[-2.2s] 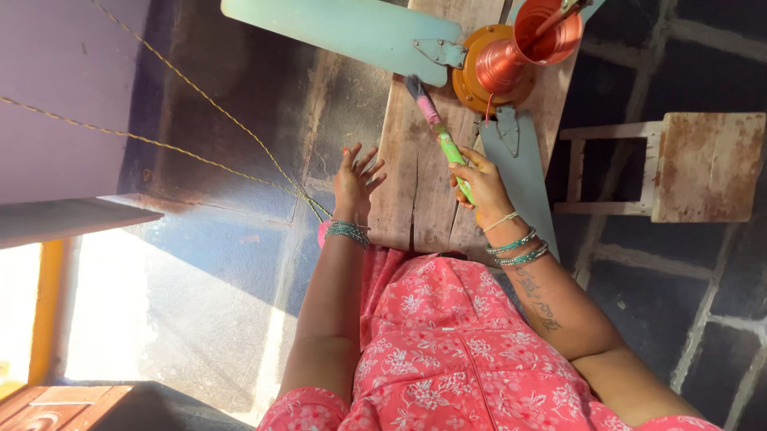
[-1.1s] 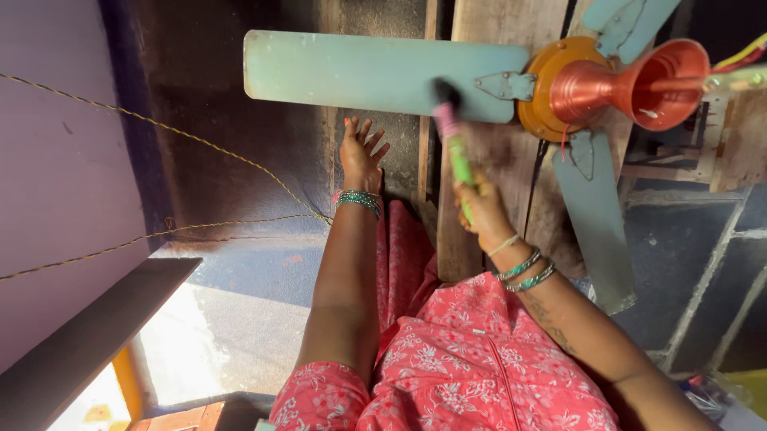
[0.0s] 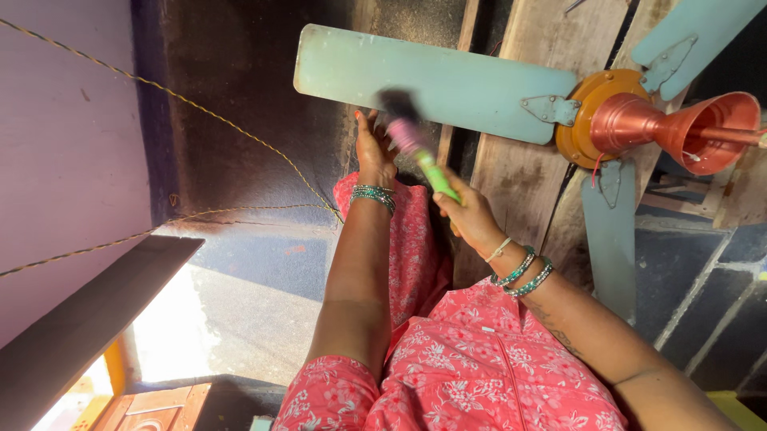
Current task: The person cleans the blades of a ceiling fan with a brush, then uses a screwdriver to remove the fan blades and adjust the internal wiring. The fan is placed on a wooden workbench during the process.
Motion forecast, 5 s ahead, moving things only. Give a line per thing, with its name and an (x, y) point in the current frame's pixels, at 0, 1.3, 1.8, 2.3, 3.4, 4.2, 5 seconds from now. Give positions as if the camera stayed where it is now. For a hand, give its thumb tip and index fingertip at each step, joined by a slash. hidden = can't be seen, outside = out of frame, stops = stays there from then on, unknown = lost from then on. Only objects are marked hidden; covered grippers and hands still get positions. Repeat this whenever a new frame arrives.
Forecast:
paintbrush with pink head and green handle: (413, 144) (359, 68) (348, 72) (366, 110) (615, 176) (567, 238) (711, 410)
left hand: (356, 114)/(376, 110) (303, 119)/(334, 100) (294, 129)/(332, 103) (299, 140)/(329, 113) (461, 136)/(469, 132) (500, 176)/(493, 166) (623, 333)/(621, 327)
right hand: (438, 198)/(440, 171) (386, 123)/(392, 85) (378, 128)/(380, 88) (409, 157)/(387, 123) (617, 228)/(630, 201) (586, 281)/(571, 273) outside/(687, 430)

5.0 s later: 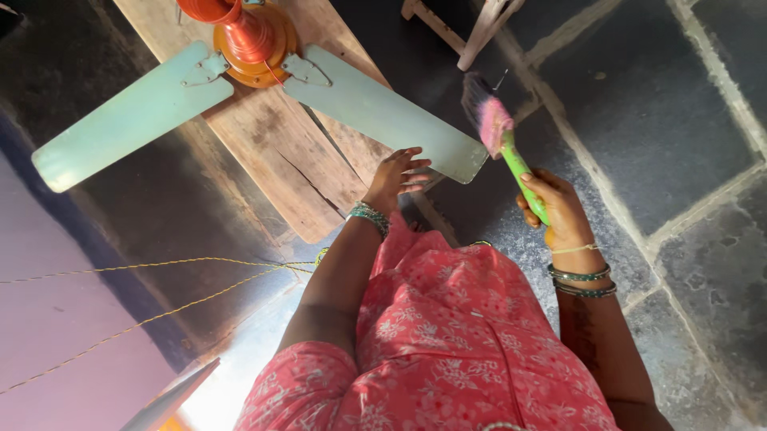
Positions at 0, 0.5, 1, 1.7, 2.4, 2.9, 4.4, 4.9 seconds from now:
paintbrush with pink head and green handle: (503, 138) (507, 73) (514, 10) outside outside outside outside outside
left hand: (407, 154)/(420, 150) (409, 115)/(421, 112) (443, 66)/(457, 62) (579, 0)/outside outside outside outside outside
right hand: (525, 176)/(520, 177) (533, 113)/(532, 108) (554, 34)/(548, 41) outside outside outside outside outside

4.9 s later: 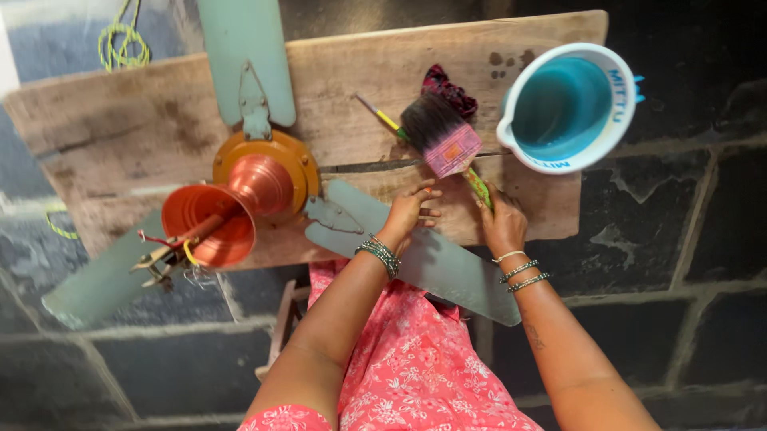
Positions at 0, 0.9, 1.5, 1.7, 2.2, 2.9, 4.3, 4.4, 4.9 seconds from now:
green and yellow screwdriver: (388, 122) (374, 143) (340, 241) (337, 253) (336, 236) (337, 211) (311, 220) (310, 215) (292, 236)
left hand: (427, 192)/(432, 182) (368, 219)/(377, 207) (360, 234)/(377, 231) (347, 241)/(363, 235) (347, 221)/(359, 219) (347, 200)/(359, 195) (319, 209)/(330, 216) (315, 216)/(329, 217) (309, 230)/(305, 208)
right hand: (480, 201)/(485, 178) (385, 152)/(383, 143) (354, 258)/(348, 244) (349, 270)/(346, 254) (340, 258)/(342, 245) (337, 221)/(335, 212) (308, 230)/(311, 220) (312, 228)/(313, 219) (289, 243)/(289, 226)

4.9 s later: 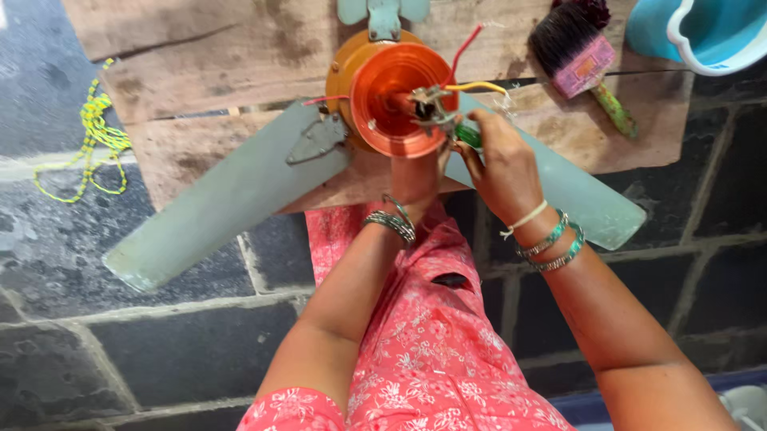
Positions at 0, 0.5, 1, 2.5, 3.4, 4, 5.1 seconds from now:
left hand: (453, 141)/(461, 111) (450, 154)/(457, 164) (454, 133)/(464, 145) (461, 133)/(473, 149) (467, 126)/(479, 148) (466, 125)/(480, 146) (463, 124)/(473, 143)
right hand: (461, 143)/(468, 121) (477, 151)/(487, 140) (476, 160)/(481, 132) (475, 150)/(489, 142) (483, 142)/(498, 136) (480, 140)/(495, 136) (482, 151)/(484, 124)

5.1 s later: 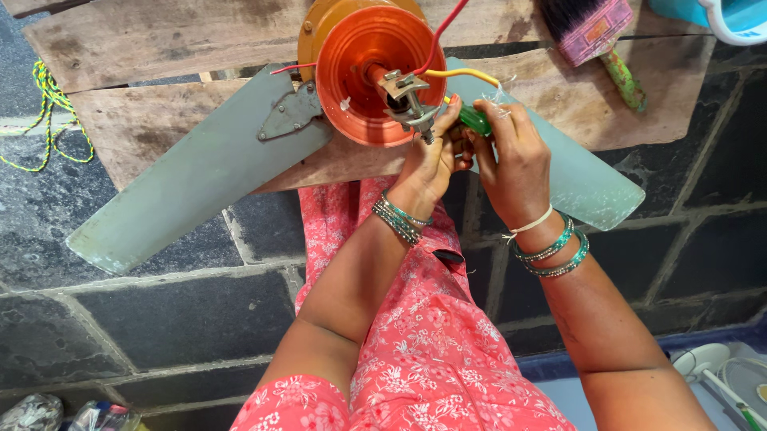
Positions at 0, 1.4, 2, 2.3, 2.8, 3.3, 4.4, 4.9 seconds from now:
left hand: (456, 98)/(466, 119) (456, 99)/(465, 125) (455, 104)/(466, 122) (444, 101)/(464, 111) (452, 121)/(449, 127) (455, 127)/(459, 93) (452, 124)/(450, 95) (450, 123)/(455, 90)
right hand: (475, 134)/(479, 103) (472, 114)/(475, 100) (473, 117)/(480, 102) (473, 128)/(465, 106) (478, 121)/(479, 108) (460, 129)/(472, 105) (463, 133)/(460, 103) (463, 134)/(460, 106)

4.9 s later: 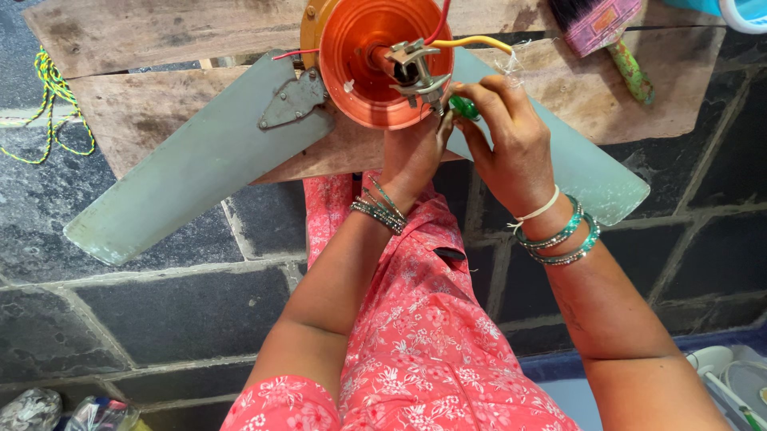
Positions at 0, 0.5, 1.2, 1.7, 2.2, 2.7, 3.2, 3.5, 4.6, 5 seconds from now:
green and yellow screwdriver: (461, 107) (461, 104) (445, 115) (427, 132) (421, 146) (378, 139) (352, 150) (372, 157) (432, 135) (451, 126)
left hand: (454, 112)/(460, 78) (457, 110)/(459, 80) (445, 108)/(445, 97) (440, 126)/(433, 116) (432, 135)/(426, 122) (404, 128)/(387, 118) (371, 135)/(369, 148) (390, 144)/(397, 148) (409, 142)/(403, 128) (429, 123)/(428, 133)
right hand: (468, 121)/(465, 91) (467, 114)/(470, 93) (468, 97)/(471, 68) (430, 79)/(431, 61) (426, 74)/(429, 64) (431, 71)/(436, 56) (426, 79)/(426, 75) (428, 84)/(430, 73) (457, 49)/(456, 42) outside

